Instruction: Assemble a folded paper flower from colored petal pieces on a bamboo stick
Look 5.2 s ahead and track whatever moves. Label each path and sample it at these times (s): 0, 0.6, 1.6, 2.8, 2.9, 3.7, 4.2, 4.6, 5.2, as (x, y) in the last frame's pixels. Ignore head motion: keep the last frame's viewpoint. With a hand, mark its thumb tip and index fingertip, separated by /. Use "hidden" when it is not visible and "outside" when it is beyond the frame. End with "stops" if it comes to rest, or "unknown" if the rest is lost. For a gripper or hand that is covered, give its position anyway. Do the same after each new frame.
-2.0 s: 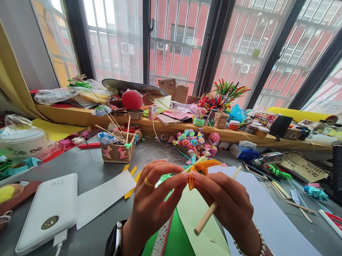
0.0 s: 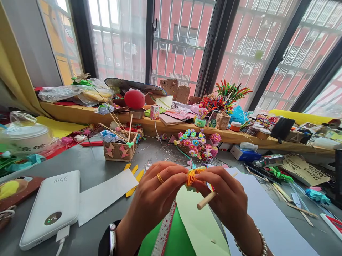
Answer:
orange, green and blue paper flower: (191, 176) (193, 206) (191, 200) (190, 196) (189, 196) (190, 194) stops
bamboo stick: (215, 193) (206, 177) (204, 171) (206, 170) (205, 171) (209, 174) (206, 174) (205, 174) (209, 171)
left hand: (181, 182)/(190, 181) (188, 192)/(188, 189) (189, 184)/(185, 181) (188, 183)/(181, 182) (187, 184)/(179, 183) (187, 181)/(184, 181) (187, 178)/(183, 182) (186, 178)/(184, 176) (186, 174)/(183, 176)
right hand: (196, 181)/(195, 181) (187, 194)/(194, 191) (188, 186)/(192, 183) (189, 186)/(193, 183) (189, 186)/(193, 184) (191, 182)/(196, 184) (191, 179)/(193, 181) stops

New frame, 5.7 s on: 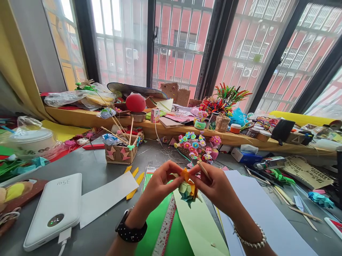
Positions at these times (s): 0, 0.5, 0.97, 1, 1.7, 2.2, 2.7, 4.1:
orange, green and blue paper flower: (188, 188) (187, 192) (187, 193) (187, 193) (186, 192) (186, 183) (184, 177) (184, 177)
bamboo stick: (204, 171) (202, 173) (200, 174) (200, 173) (201, 181) (201, 175) (205, 169) (209, 171)
left hand: (184, 177)/(182, 174) (186, 180)/(181, 179) (187, 181)/(181, 180) (187, 181)/(181, 180) (185, 181)/(180, 179) (186, 177)/(184, 167) (188, 181)/(186, 168) (193, 191)/(190, 167)
right hand: (191, 178)/(189, 179) (189, 181)/(190, 183) (188, 181)/(190, 185) (188, 181)/(190, 184) (187, 179)/(186, 183) (193, 175)/(190, 176) (192, 171)/(193, 165) (192, 174)/(192, 174)

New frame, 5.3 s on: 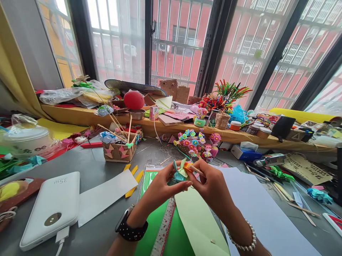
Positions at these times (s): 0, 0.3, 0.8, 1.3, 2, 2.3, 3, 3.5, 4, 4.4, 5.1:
orange, green and blue paper flower: (181, 173) (182, 173) (182, 172) (183, 174) (186, 174) (186, 173) (185, 173) (183, 169) (184, 183) (186, 172) (183, 162)
bamboo stick: (200, 172) (205, 176) (204, 171) (207, 176) (204, 171) (208, 165) (206, 168) (213, 172) (220, 174) (218, 173) (207, 170)
left hand: (192, 183)/(189, 165) (190, 183)/(188, 164) (191, 182)/(187, 162) (192, 185)/(187, 160) (194, 188)/(187, 158) (194, 186)/(186, 157) (193, 185)/(186, 158) (185, 176)/(180, 154) (180, 181)/(188, 174) (165, 162)/(183, 168) (188, 175)/(180, 157)
right hand: (190, 173)/(191, 176) (192, 173)/(192, 173) (191, 171)/(185, 167) (193, 170)/(187, 169) (196, 171)/(190, 170) (195, 170)/(190, 168) (196, 172)/(189, 171) (198, 175)/(188, 172) (193, 183)/(194, 179) (194, 180)/(200, 184) (190, 171)/(190, 175)

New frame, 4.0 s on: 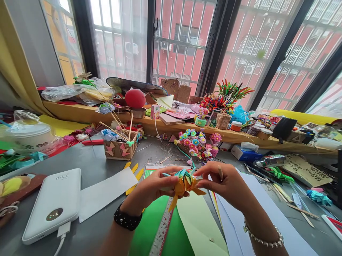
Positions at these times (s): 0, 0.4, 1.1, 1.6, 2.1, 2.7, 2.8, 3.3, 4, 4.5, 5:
orange, green and blue paper flower: (184, 182) (186, 171) (184, 161) (182, 162) (183, 162) (183, 164) (183, 164) (183, 164) (184, 166) stops
bamboo stick: (221, 174) (219, 173) (208, 169) (209, 171) (211, 170) (209, 175) (209, 174) (208, 173) (212, 177) stops
left hand: (181, 180)/(188, 173) (166, 161)/(183, 167) (188, 174)/(181, 156) (189, 175)/(168, 146) (188, 174)/(181, 154) (190, 176)/(181, 158) (189, 177)/(181, 158) (189, 177)/(181, 158) (185, 180)/(179, 160) (187, 184)/(182, 163) (188, 184)/(182, 163)
right hand: (194, 182)/(194, 178) (195, 179)/(201, 183) (191, 170)/(191, 175) (192, 171)/(193, 176) (192, 170)/(194, 179) (195, 171)/(194, 175) (195, 171)/(193, 175) (194, 170)/(193, 174) (193, 173)/(195, 177) (196, 173)/(196, 179) (196, 173)/(195, 178)

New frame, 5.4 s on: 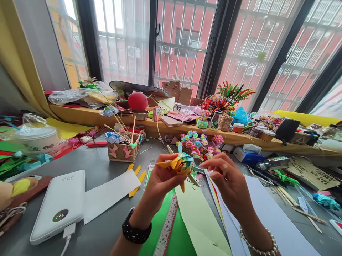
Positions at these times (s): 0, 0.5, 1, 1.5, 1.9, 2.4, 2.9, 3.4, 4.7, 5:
orange, green and blue paper flower: (182, 164) (180, 167) (185, 166) (186, 164) (185, 165) (185, 165) (187, 166) (185, 166) (186, 170) (187, 171)
bamboo stick: (222, 171) (218, 171) (217, 184) (217, 178) (217, 181) (215, 177) (223, 176) (221, 176) (220, 187) (218, 188)
left hand: (186, 176)/(178, 159) (186, 184)/(175, 160) (184, 178)/(182, 158) (179, 169)/(184, 157) (179, 164)/(184, 158) (181, 167)/(180, 154) (185, 174)/(187, 171) (184, 173)/(187, 174) (185, 175)/(187, 177) (187, 176)/(189, 179)
right hand: (210, 171)/(201, 169) (212, 172)/(214, 171) (194, 183)/(194, 182) (196, 178)/(197, 178) (193, 178)/(195, 178) (195, 173)/(195, 174) (195, 172)/(192, 174) (192, 173)/(189, 175) (190, 178)/(190, 180) (189, 177)/(191, 181)

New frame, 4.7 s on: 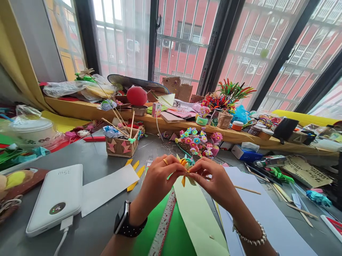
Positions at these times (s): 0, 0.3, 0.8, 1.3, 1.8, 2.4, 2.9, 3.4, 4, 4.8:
bamboo stick: (219, 182) (217, 183) (212, 174) (211, 175) (210, 173) (209, 170) (210, 169) (208, 171) (208, 170) (210, 174)
left hand: (184, 170)/(186, 172) (186, 172)/(187, 174) (185, 170)/(186, 161) (184, 169)/(171, 142) (178, 158)/(175, 145) (178, 161)/(181, 153) (180, 162)/(180, 152) (174, 161)/(179, 152) (174, 158)/(178, 154) (178, 159)/(179, 154)
right hand: (189, 173)/(189, 175) (188, 172)/(190, 176) (191, 167)/(190, 172) (192, 169)/(193, 175) (189, 171)/(190, 175) (193, 167)/(192, 171) (192, 167)/(192, 170) (190, 170)/(190, 173) stops

